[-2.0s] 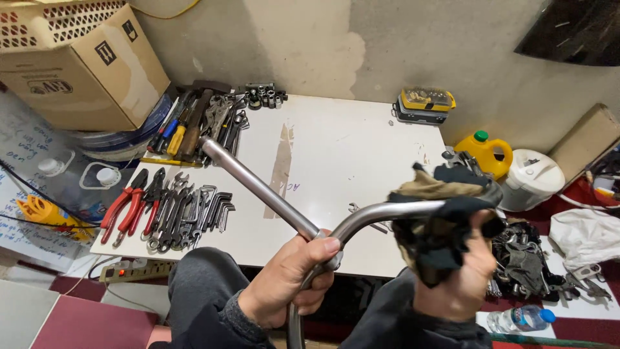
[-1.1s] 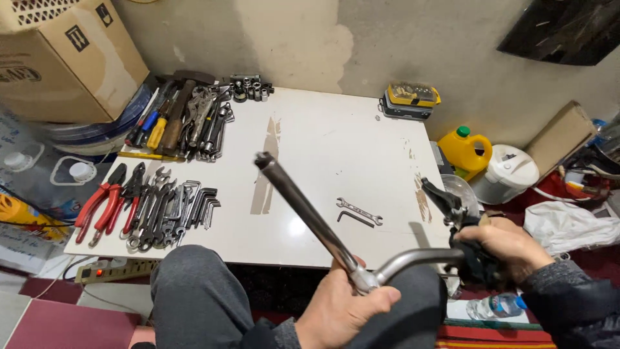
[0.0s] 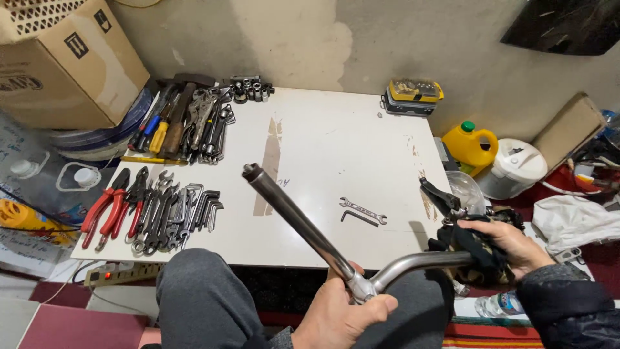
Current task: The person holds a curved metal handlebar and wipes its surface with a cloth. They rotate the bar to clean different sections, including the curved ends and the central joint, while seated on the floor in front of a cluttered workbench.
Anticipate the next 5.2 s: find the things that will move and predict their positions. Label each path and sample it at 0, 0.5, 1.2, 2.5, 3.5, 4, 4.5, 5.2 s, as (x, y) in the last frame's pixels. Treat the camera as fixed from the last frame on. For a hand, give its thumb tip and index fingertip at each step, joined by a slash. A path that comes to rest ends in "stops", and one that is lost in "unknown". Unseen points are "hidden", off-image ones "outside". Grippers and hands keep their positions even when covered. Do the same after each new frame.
curved metal handlebar with stem: (368, 286) (365, 288) (347, 261) (341, 233) (355, 230) (342, 234) (352, 235) (356, 229)
black and khaki cloth: (475, 248) (470, 245) (510, 229) (605, 184) (527, 209) (400, 203) (413, 193) (467, 193)
left hand: (392, 301)/(364, 277) (387, 305)/(360, 275) (364, 285)/(351, 246) (334, 242)/(354, 231) (341, 227)/(376, 240) (343, 220)/(337, 259) (350, 222)/(338, 260) (352, 228)/(342, 256)
right hand: (458, 222)/(449, 234) (450, 221)/(453, 227) (558, 184)/(532, 175) (592, 194)/(607, 210) outside/(603, 159) (407, 188)/(412, 177) (431, 188)/(439, 174) (507, 167)/(484, 143)

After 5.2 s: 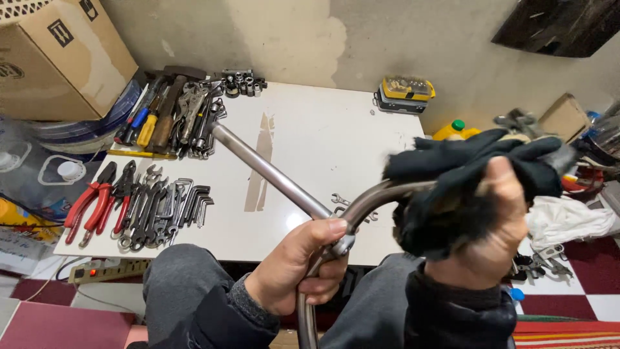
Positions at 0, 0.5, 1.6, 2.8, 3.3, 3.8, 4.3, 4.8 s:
curved metal handlebar with stem: (349, 225) (300, 196) (317, 220) (327, 227) (305, 218) (314, 223) (299, 229) (293, 235)
black and khaki cloth: (460, 189) (367, 197) (373, 198) (419, 193) (515, 181) (363, 187) (402, 200) (447, 202)
left hand: (344, 224)/(334, 253) (348, 226)/(355, 244) (346, 232)/(332, 256) (328, 233)/(315, 258) (308, 223)/(298, 249) (320, 231)/(301, 252) (304, 235)/(289, 254) (288, 242)/(277, 263)
right hand: (500, 163)/(477, 139) (362, 200)/(366, 176) (386, 186)/(398, 169) (479, 163)/(454, 145) (587, 199)/(602, 179) (359, 191)/(374, 176) (408, 201)/(410, 175) (457, 224)/(443, 186)

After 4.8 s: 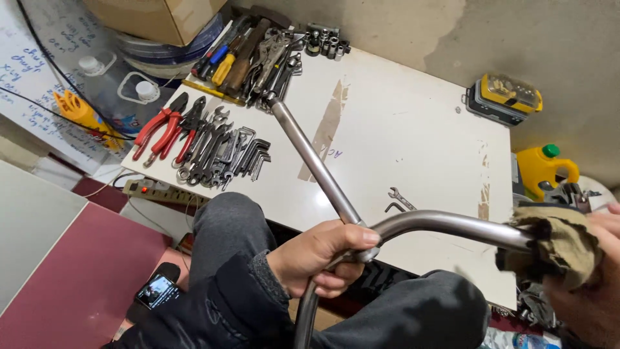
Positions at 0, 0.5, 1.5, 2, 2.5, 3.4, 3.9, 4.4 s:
curved metal handlebar with stem: (381, 233) (395, 237) (373, 199) (405, 191) (422, 171) (453, 158) (401, 184) (386, 143)
black and khaki cloth: (554, 246) (488, 241) (563, 216) (359, 290) (399, 269) (408, 277) (406, 276) (618, 319)
left hand: (375, 239)/(355, 256) (391, 245)/(364, 260) (374, 205)/(366, 227) (406, 200)/(390, 222) (444, 187)/(390, 212) (468, 182)/(433, 192) (444, 160)/(431, 167) (392, 100)/(392, 107)
right hand: (559, 274)/(557, 227) (523, 283)/(514, 234) (593, 232)/(593, 235) (340, 297)/(343, 280) (373, 271)/(371, 262) (381, 272)/(384, 283) (393, 290)/(393, 270) (527, 300)/(553, 270)

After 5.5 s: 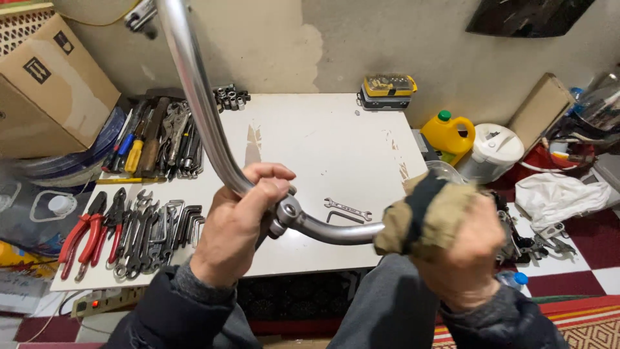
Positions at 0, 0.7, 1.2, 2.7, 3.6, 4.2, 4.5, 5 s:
curved metal handlebar with stem: (289, 211) (310, 207) (332, 214) (306, 225) (309, 227) (322, 220) (317, 231) (320, 219)
black and khaki cloth: (426, 218) (459, 221) (400, 216) (365, 224) (402, 198) (363, 230) (413, 201) (353, 251)
left hand: (282, 182)/(295, 179) (295, 188)/(308, 181) (317, 200)/(320, 188) (292, 208)/(289, 200) (294, 212)/(293, 203) (307, 206)/(306, 197) (302, 217)/(298, 207) (306, 205)/(307, 201)
right hand: (382, 207)/(409, 215) (482, 210)/(468, 200) (422, 182)/(388, 177) (373, 189)/(358, 191) (426, 157)/(400, 167) (365, 201)/(359, 201) (448, 148)/(423, 159) (370, 210)/(348, 218)

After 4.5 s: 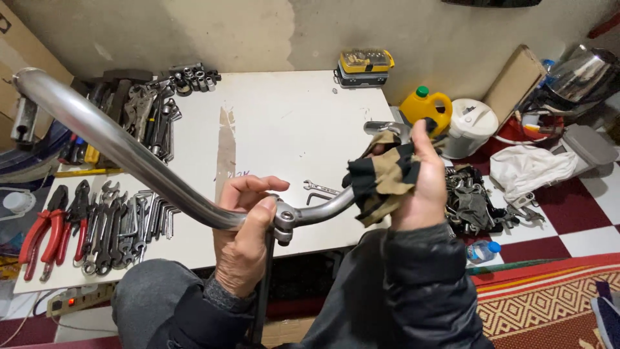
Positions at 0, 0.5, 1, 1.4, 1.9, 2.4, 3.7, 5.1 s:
curved metal handlebar with stem: (285, 216) (286, 204) (284, 220) (296, 221) (260, 209) (297, 214) (291, 216) (259, 219)
black and khaki cloth: (386, 179) (325, 234) (340, 193) (373, 176) (326, 216) (333, 206) (355, 214) (361, 191)
left hand: (268, 203)/(263, 193) (271, 189)/(272, 185) (277, 199)/(279, 190) (287, 201)/(298, 189) (291, 197)/(293, 177) (293, 198)/(296, 182) (280, 197)/(280, 181) (246, 199)/(252, 188)
right hand: (419, 122)/(394, 135) (341, 191)/(321, 200) (320, 249)/(330, 179) (369, 146)/(374, 159) (299, 255)/(302, 220) (321, 233)/(332, 213) (343, 198)/(348, 198) (368, 184)/(367, 182)

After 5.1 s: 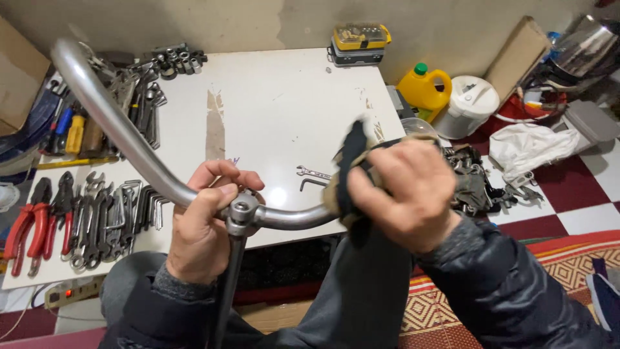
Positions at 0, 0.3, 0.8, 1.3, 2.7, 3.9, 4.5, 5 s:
curved metal handlebar with stem: (243, 210) (244, 217) (236, 214) (238, 216) (241, 219) (269, 210) (269, 217) (289, 182)
black and khaki cloth: (351, 179) (379, 200) (395, 189) (402, 201) (391, 214) (291, 214) (332, 206) (343, 254)
left hand: (229, 189)/(234, 178) (230, 195)/(238, 180) (224, 192)/(232, 181) (226, 194)/(234, 180) (230, 198)/(236, 181) (260, 190)/(257, 171) (264, 198)/(260, 178) (270, 168)/(264, 157)
right hand: (358, 171)/(357, 169) (373, 205)/(367, 181) (400, 189)/(405, 163) (396, 203)/(398, 175) (403, 208)/(371, 194) (309, 217)/(302, 205) (354, 210)/(320, 189) (333, 240)/(353, 222)

